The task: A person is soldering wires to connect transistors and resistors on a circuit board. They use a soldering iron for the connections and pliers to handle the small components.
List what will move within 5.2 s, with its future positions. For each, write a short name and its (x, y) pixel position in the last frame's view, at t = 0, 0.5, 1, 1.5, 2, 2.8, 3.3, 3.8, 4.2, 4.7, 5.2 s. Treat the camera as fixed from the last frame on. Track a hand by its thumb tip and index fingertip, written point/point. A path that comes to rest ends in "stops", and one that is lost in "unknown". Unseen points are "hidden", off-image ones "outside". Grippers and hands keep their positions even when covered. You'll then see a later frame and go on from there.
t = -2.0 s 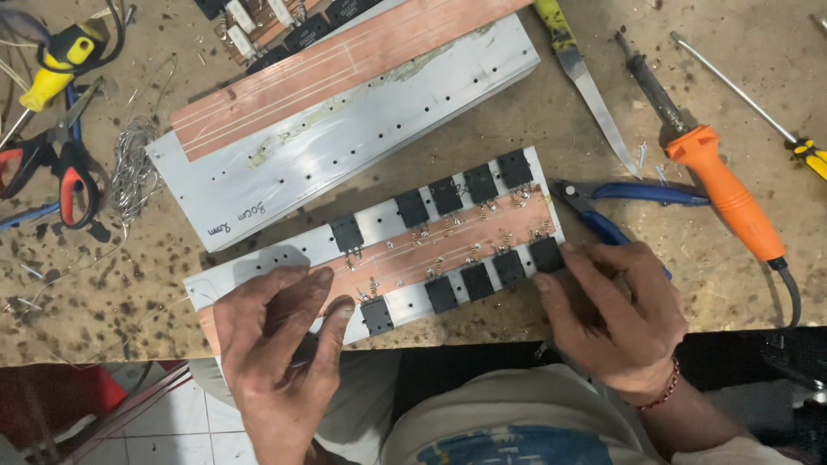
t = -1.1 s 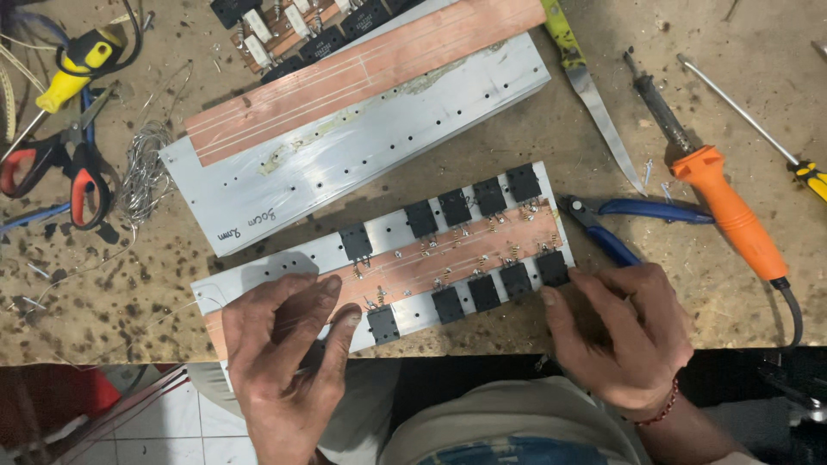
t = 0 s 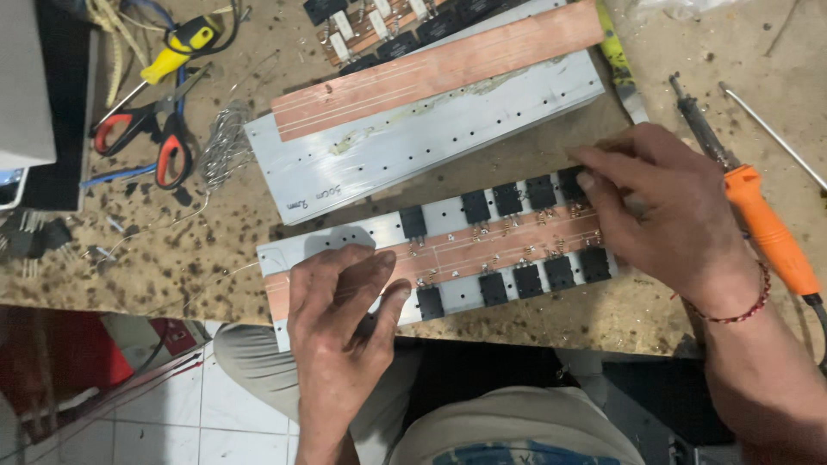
copper circuit board with black transistors: (437, 257) (443, 261) (455, 263) (452, 266) (452, 272) (494, 296) (524, 164) (496, 136) (464, 180) (443, 272) (459, 268)
left hand: (405, 283)/(394, 262) (409, 287)/(398, 260) (414, 289)/(388, 244) (403, 287)/(381, 257) (401, 292)/(373, 270) (380, 325)/(372, 317) (272, 311)/(219, 273) (242, 245)/(225, 198) (171, 174)/(182, 186) (417, 353)/(374, 266) (398, 310)/(385, 260)
right hand: (584, 179)/(571, 151) (595, 184)/(564, 156) (626, 189)/(602, 157) (640, 209)/(611, 176) (623, 242)/(612, 222) (686, 235)/(659, 240) (750, 177)/(787, 149) (711, 179)/(739, 173) (661, 193)/(683, 177) (618, 224)/(618, 216) (625, 230)/(618, 213)

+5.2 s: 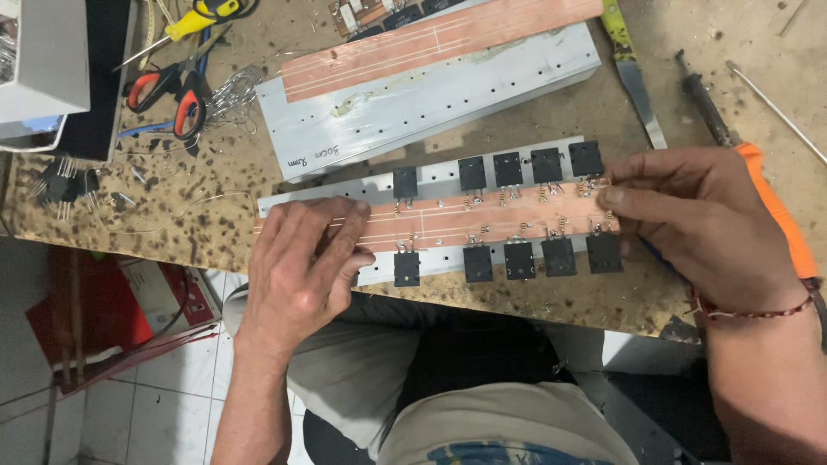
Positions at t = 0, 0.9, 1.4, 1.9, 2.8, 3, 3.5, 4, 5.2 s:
left hand: (372, 253)/(365, 208) (388, 248)/(372, 209) (348, 236)/(332, 198) (345, 230)/(321, 200) (519, 294)/(507, 240) (545, 300)/(527, 229) (554, 295)/(530, 219) (559, 303)/(530, 216) (561, 315)/(531, 215)
right hand: (606, 199)/(602, 184) (610, 178)/(595, 152) (591, 184)/(596, 169) (596, 218)/(597, 180) (597, 164)/(581, 138) (563, 168)/(538, 148) (553, 164)/(532, 146) (551, 166)/(530, 142) (550, 142)/(537, 146)

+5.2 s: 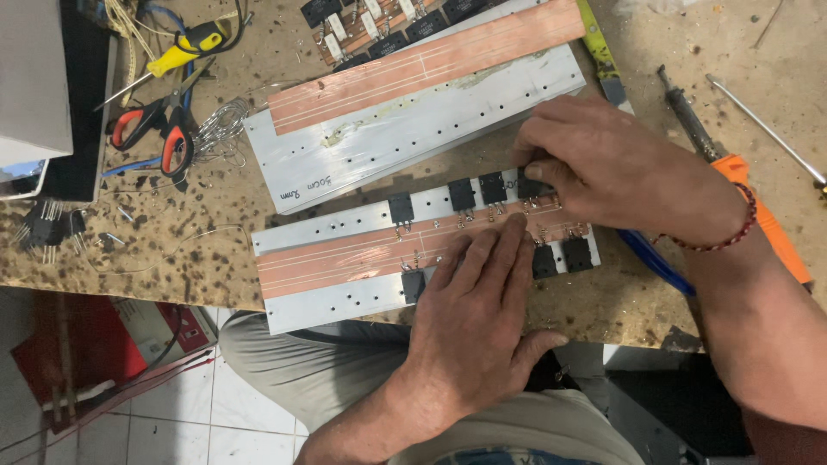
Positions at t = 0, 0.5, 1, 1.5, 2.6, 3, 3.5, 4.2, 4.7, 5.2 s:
copper circuit board with black transistors: (423, 248) (423, 249) (421, 249) (425, 248) (454, 236) (467, 230) (455, 240) (421, 244) (413, 245) (407, 245)
blue-handled cutting pliers: (646, 252) (646, 252) (646, 252) (646, 252) (646, 252) (646, 252) (646, 252) (648, 231) (641, 197) (624, 206)
left hand: (565, 336)/(529, 237) (565, 338)/(529, 240) (564, 338)/(529, 240) (565, 335)/(533, 237) (531, 175)/(549, 161) (533, 164)/(555, 163) (538, 165)/(528, 178) (521, 170)/(533, 169) (503, 167)/(515, 185) (500, 171)/(488, 186)
right hand: (542, 162)/(530, 167) (535, 162)/(528, 167) (538, 160)/(516, 169) (528, 158)/(509, 164) (656, 297)/(650, 282) (664, 291)/(655, 277) (654, 257)/(694, 259) (627, 267)/(694, 274) (650, 179)/(668, 204) (613, 193)/(630, 184)

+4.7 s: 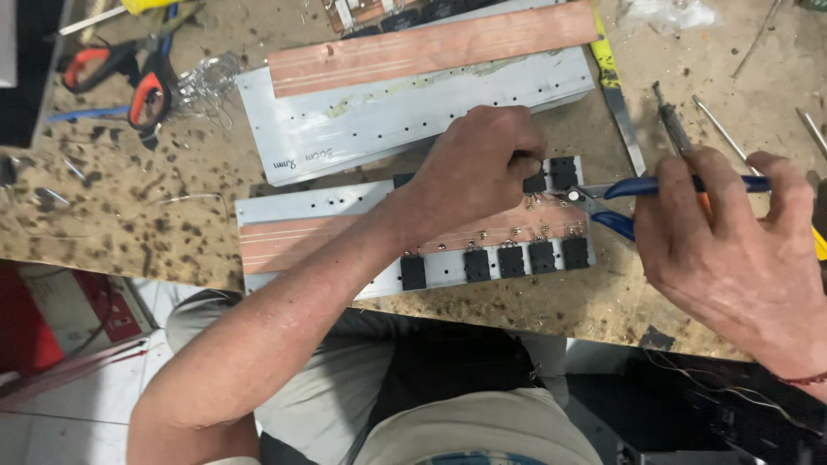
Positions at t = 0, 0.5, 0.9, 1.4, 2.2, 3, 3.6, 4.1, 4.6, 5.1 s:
blue-handled cutting pliers: (633, 204) (616, 211) (614, 206) (615, 207) (618, 205) (621, 196) (621, 194) (617, 188) (603, 197) (599, 200)
left hand: (516, 161)/(528, 179) (508, 165)/(500, 179) (516, 167)/(516, 182) (519, 169)/(525, 179) (520, 163)/(529, 173) (513, 169)/(530, 172) (514, 168)/(531, 170) (509, 161)/(512, 177) stops
right hand: (663, 183)/(676, 208) (630, 193)/(647, 186) (620, 185)/(639, 203) (620, 179)/(646, 204) (617, 189)/(659, 209) (646, 171)/(674, 198) (631, 168)/(664, 176) (641, 157)/(675, 174) (627, 179)/(636, 155) (621, 179)/(612, 148)

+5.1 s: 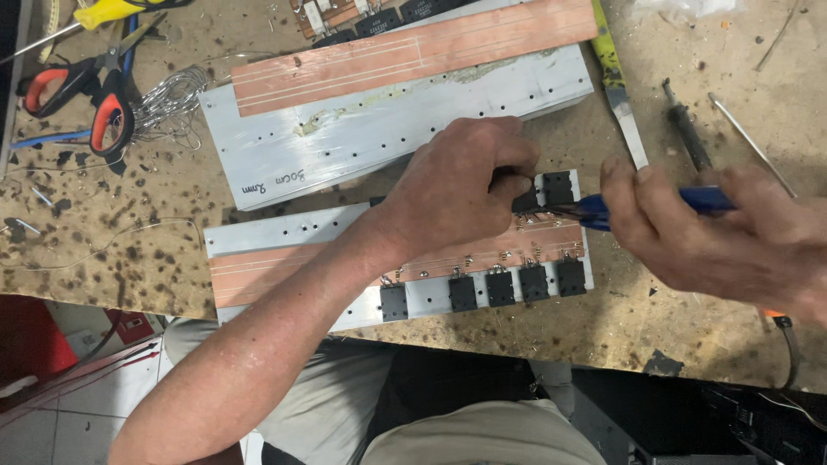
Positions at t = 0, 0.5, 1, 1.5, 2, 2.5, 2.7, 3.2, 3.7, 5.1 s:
copper circuit board with black transistors: (398, 260) (399, 257) (401, 256) (397, 242) (396, 244) (398, 247) (398, 246) (401, 251) (400, 249) (392, 256)
blue-handled cutting pliers: (607, 211) (607, 207) (610, 200) (603, 200) (603, 197) (607, 196) (609, 194) (608, 193) (618, 214) (611, 225)
left hand: (510, 178)/(501, 199) (510, 178)/(508, 202) (510, 178)/(511, 201) (509, 181)/(506, 200) (509, 178)/(501, 197) (512, 176)/(500, 198) (514, 179)/(506, 200) (516, 179)/(506, 201) (514, 176)/(547, 182) (498, 182)/(509, 201)
right hand: (630, 195)/(619, 160) (673, 178)/(619, 153) (638, 189)/(664, 178) (628, 199)/(651, 171) (635, 175)/(672, 183) (626, 166)/(668, 173) (627, 166)/(668, 177) (658, 174)/(632, 143) (644, 196)/(685, 209) (692, 206)/(694, 241)

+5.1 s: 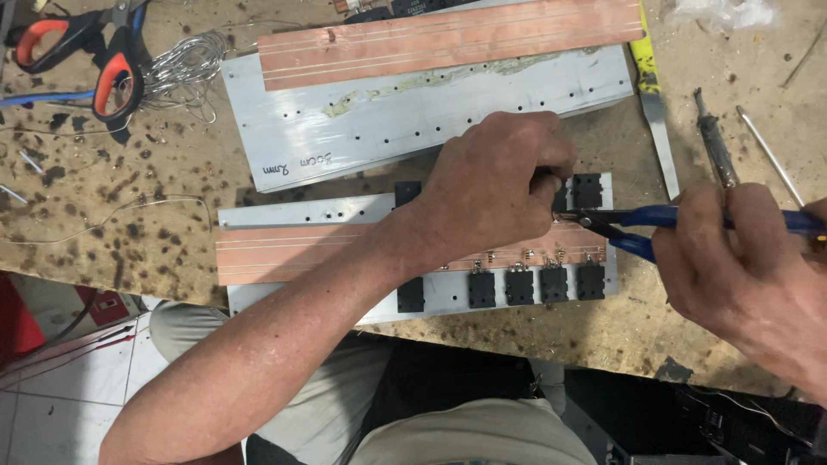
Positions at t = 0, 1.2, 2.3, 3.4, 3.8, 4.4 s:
copper circuit board with black transistors: (413, 249) (413, 245) (420, 250) (421, 250) (431, 247) (463, 242)
blue-handled cutting pliers: (637, 230) (643, 228) (647, 212) (647, 233) (720, 216) (696, 263)
left hand: (529, 178)/(541, 199) (528, 177)/(539, 196) (533, 179)/(533, 198) (533, 177)/(547, 195) (553, 177)/(570, 192) (375, 302)/(360, 232)
right hand: (724, 215)/(721, 250) (688, 200)/(711, 253) (703, 170)/(716, 219) (683, 225)/(717, 249) (772, 200)/(797, 210) (659, 278)/(717, 270)

